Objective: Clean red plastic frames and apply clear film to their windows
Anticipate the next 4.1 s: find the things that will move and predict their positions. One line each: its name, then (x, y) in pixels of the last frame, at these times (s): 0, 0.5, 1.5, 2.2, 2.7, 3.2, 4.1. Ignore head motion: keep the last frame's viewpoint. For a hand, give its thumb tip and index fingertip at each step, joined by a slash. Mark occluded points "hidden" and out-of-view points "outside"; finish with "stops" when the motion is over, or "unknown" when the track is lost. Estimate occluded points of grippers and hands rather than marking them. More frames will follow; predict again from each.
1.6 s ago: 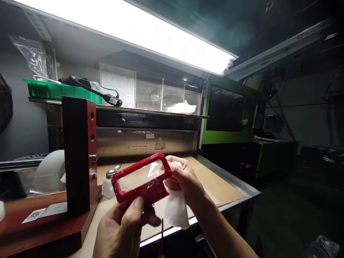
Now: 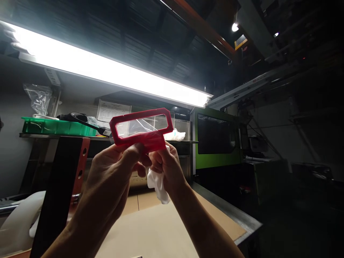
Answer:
red plastic frame: (142, 131) (138, 131) (135, 133) (126, 155) (128, 168) (113, 176) (125, 199)
white wiping cloth: (158, 184) (151, 191) (150, 192) (165, 175) (162, 171) (161, 188) (158, 224)
clear film piece: (142, 126) (138, 126) (134, 129) (127, 151) (129, 164) (141, 176) (162, 197)
left hand: (146, 143)/(148, 147) (145, 143)/(146, 146) (142, 145)/(143, 144) (135, 166)/(134, 168) (133, 179)/(132, 177) (117, 186)/(116, 189) (122, 210)/(118, 228)
right hand: (153, 139)/(160, 155) (148, 144)/(158, 158) (144, 150)/(151, 161) (146, 169)/(157, 156) (148, 164)/(147, 160) outside/(131, 257) (157, 175)/(147, 182)

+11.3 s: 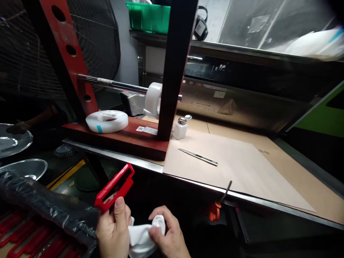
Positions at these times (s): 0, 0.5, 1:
red plastic frame: (116, 188) (142, 190) (146, 196)
white wiping cloth: (145, 237) (166, 235) (163, 238)
left hand: (123, 196)/(124, 221) (146, 198)/(144, 213) (148, 206)/(147, 217)
right hand: (147, 230)/(148, 223) (167, 229)/(172, 225) (154, 237)/(155, 239)

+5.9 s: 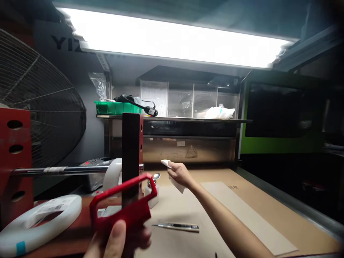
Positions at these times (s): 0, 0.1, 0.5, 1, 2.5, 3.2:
red plastic frame: hidden (142, 165) (216, 73) (248, 53) (260, 45) (262, 40)
white wiping cloth: (174, 176) (187, 162) (311, 84) (329, 61) (312, 100) (300, 102)
right hand: (168, 167)/(165, 168) (182, 155)/(175, 148) (293, 102)/(304, 53) (324, 80)/(301, 46) (296, 67)/(305, 89) (296, 69)/(307, 95)

